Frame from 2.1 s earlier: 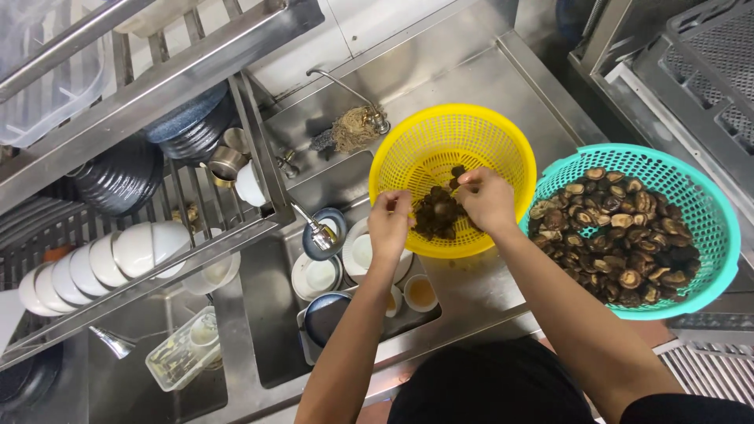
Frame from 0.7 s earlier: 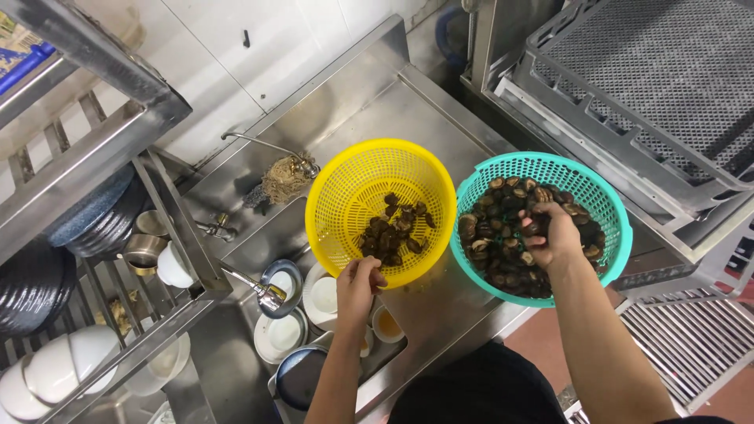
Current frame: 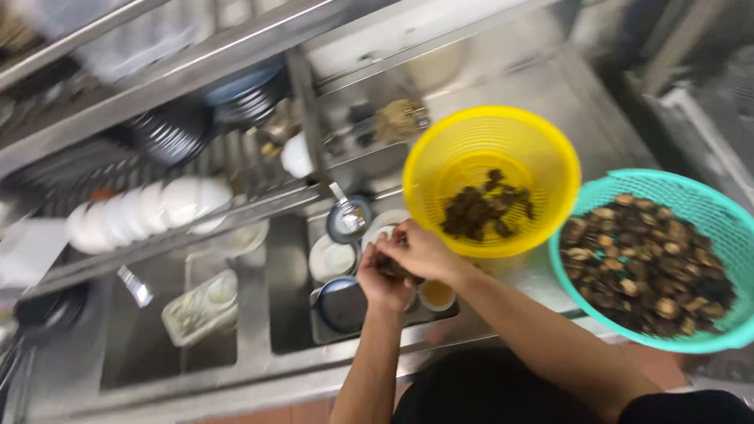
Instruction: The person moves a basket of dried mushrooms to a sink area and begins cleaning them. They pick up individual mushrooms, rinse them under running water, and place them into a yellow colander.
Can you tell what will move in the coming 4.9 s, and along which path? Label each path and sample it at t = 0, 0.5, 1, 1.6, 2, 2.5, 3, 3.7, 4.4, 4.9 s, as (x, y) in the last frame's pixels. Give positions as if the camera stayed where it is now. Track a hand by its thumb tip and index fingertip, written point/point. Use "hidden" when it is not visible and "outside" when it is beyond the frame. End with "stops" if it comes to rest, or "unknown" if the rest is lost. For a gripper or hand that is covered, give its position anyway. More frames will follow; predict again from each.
handful of brown mushrooms: (392, 266) (378, 257) (379, 254) (386, 263) (389, 262) (407, 243) (409, 248) (397, 253) hidden hidden
left hand: (373, 240)/(389, 233) (362, 241)/(373, 237) (363, 231)/(375, 237) (380, 239)/(386, 248) (365, 234)/(380, 250) (361, 244)/(368, 243) (348, 238)/(347, 265) (335, 246)/(351, 274) (333, 283)/(332, 303) (296, 332)/(301, 349)
right hand: (375, 244)/(393, 240) (366, 241)/(371, 231) (369, 224)/(372, 230) (382, 245)/(379, 235) (382, 250)/(386, 251) (397, 239)/(393, 222) (396, 212)/(413, 233) (388, 219)/(401, 237) (396, 268)/(403, 277) (414, 271)/(420, 267)

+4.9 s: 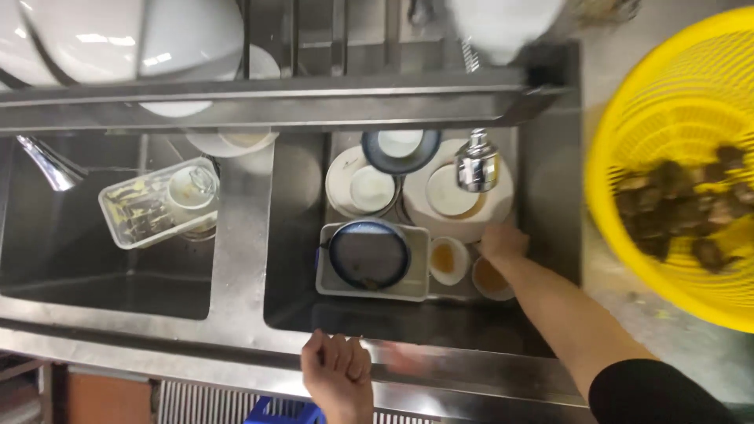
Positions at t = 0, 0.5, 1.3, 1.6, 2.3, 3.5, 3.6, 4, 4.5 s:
handful of brown mushrooms: hidden hidden (502, 259) (543, 290) (562, 325) (600, 307) (599, 306) (601, 310) (598, 305)
left hand: (322, 330)/(330, 368) (361, 263)/(359, 270) (395, 290)/(389, 285) (409, 301)/(399, 296) (470, 303)/(481, 327) (481, 231)/(487, 243) (479, 228)/(486, 241) (420, 230)/(441, 267) (499, 233)/(482, 304)
right hand: (483, 242)/(489, 238) (487, 232)/(491, 241) (492, 240)/(488, 249) (535, 270)/(513, 256) (546, 282)/(559, 320) (569, 228)/(603, 282) (571, 233)/(603, 284) (581, 249)/(594, 285) (586, 261)/(585, 291)

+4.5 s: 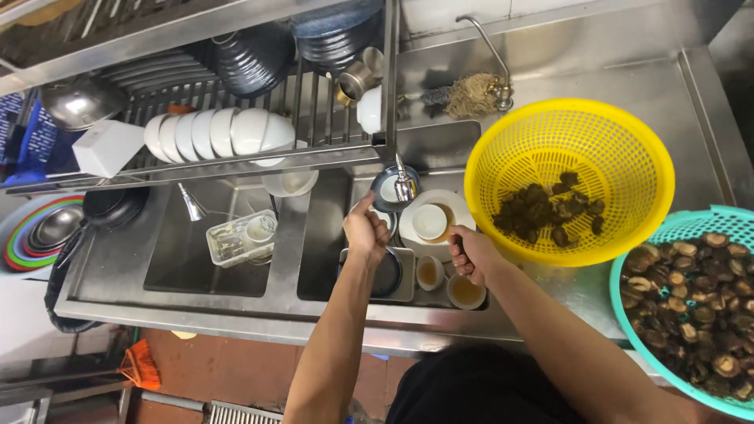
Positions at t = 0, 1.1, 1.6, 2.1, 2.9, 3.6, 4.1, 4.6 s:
left hand: (372, 192)/(367, 217) (385, 201)/(385, 211) (387, 200)/(387, 212) (385, 198)/(388, 210) (384, 202)/(387, 213) (385, 202)/(386, 214) (383, 203)/(382, 217) (377, 206)/(376, 220)
right hand: (450, 226)/(451, 241) (450, 237)/(452, 249) (451, 238)/(454, 251) stops

